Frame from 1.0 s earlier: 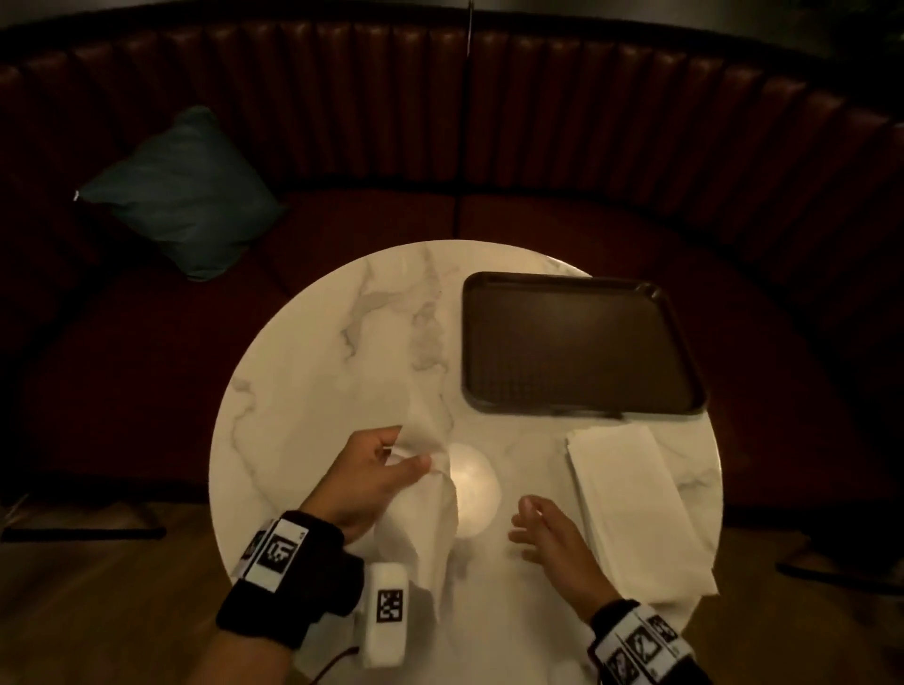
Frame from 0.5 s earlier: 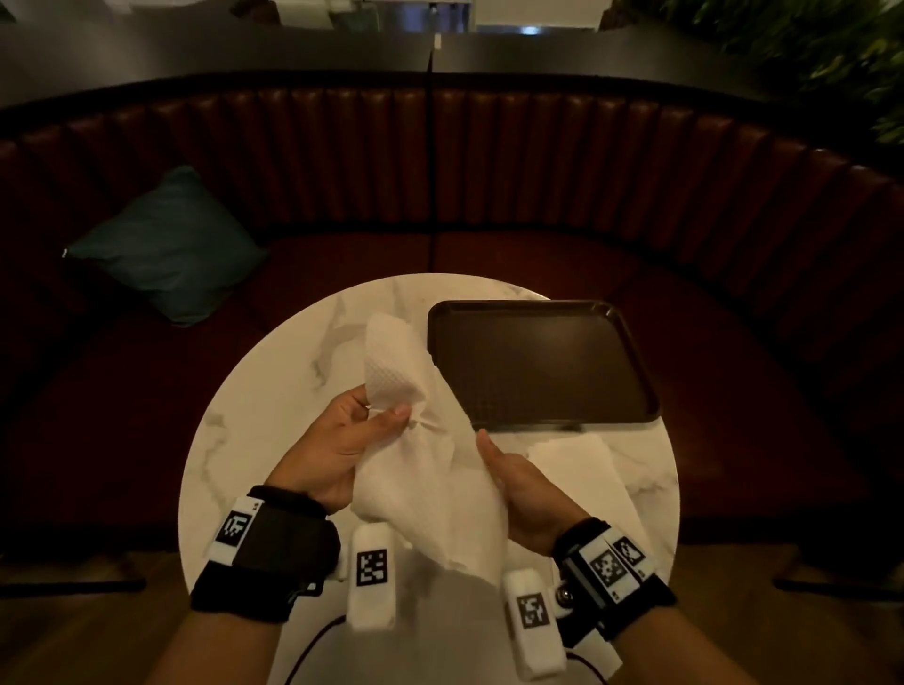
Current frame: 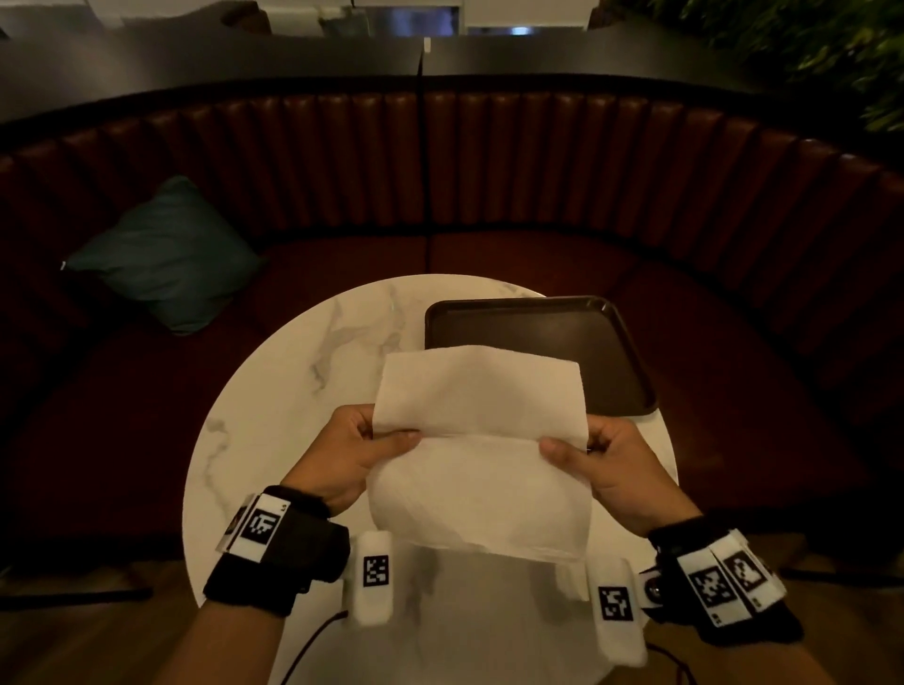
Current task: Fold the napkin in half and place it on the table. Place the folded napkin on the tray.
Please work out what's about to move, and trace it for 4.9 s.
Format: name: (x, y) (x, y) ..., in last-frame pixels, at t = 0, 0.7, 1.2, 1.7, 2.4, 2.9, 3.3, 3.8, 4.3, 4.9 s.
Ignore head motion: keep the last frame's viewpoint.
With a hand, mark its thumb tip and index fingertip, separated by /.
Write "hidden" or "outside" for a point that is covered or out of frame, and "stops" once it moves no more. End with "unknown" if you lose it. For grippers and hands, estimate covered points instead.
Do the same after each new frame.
white paper napkin: (480, 449) (494, 504) (594, 519) (598, 519) hidden hidden hidden hidden hidden hidden
stack of white paper napkins: (597, 489) (597, 489) (597, 489) (597, 489) (588, 487) (563, 484) (463, 474) (348, 480) (375, 459) (444, 407)
left hand: (417, 435)/(427, 417) (412, 416)/(428, 435) (551, 442)/(570, 437) (567, 475)/(587, 442) (579, 497)/(548, 489) (555, 483)/(522, 482) (483, 487)/(474, 451) (381, 476)/(385, 443) (393, 497)/(390, 438) (452, 434)/(436, 403)
right hand: (548, 446)/(535, 425) (585, 501)/(580, 504) (630, 577)/(632, 561) (626, 572)/(629, 553) (578, 502)/(617, 504) (557, 487)/(570, 464) (473, 441)/(492, 424) (407, 406)/(413, 398) (407, 457)/(429, 439) (465, 442)/(467, 435)

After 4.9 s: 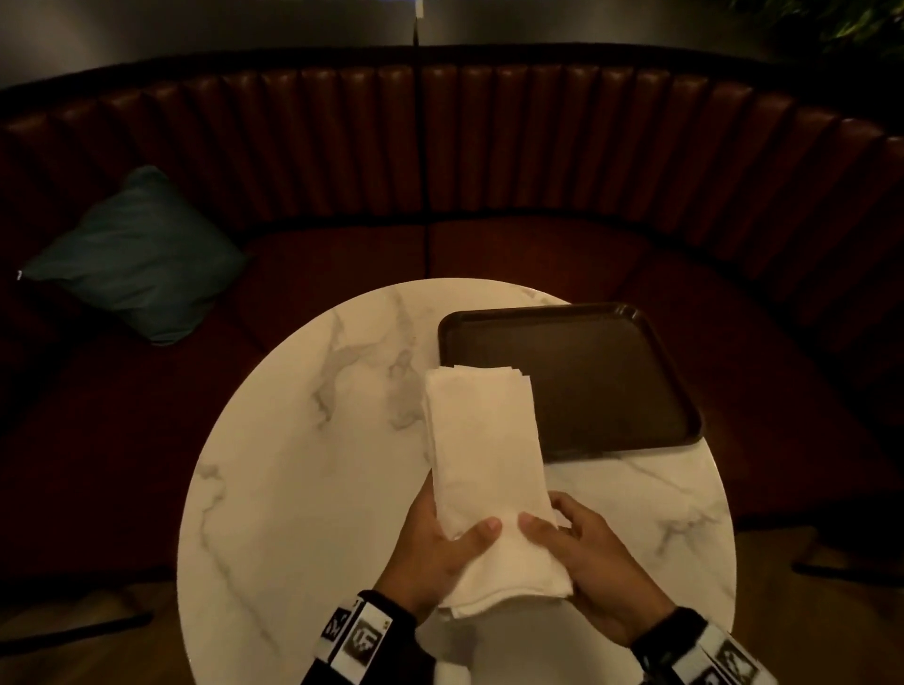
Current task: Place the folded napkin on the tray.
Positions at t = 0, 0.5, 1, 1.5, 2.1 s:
stack of white paper napkins: (492, 487) (590, 336) (489, 358) (477, 357) (477, 357)
left hand: (503, 521)/(474, 467) (492, 529)/(457, 459) (426, 590)/(398, 529) (429, 596)/(404, 527) (424, 627)/(398, 554)
right hand: (516, 523)/(512, 504) (601, 365)/(599, 347) (499, 379)/(503, 365) (484, 375)/(519, 344) (469, 384)/(466, 357)

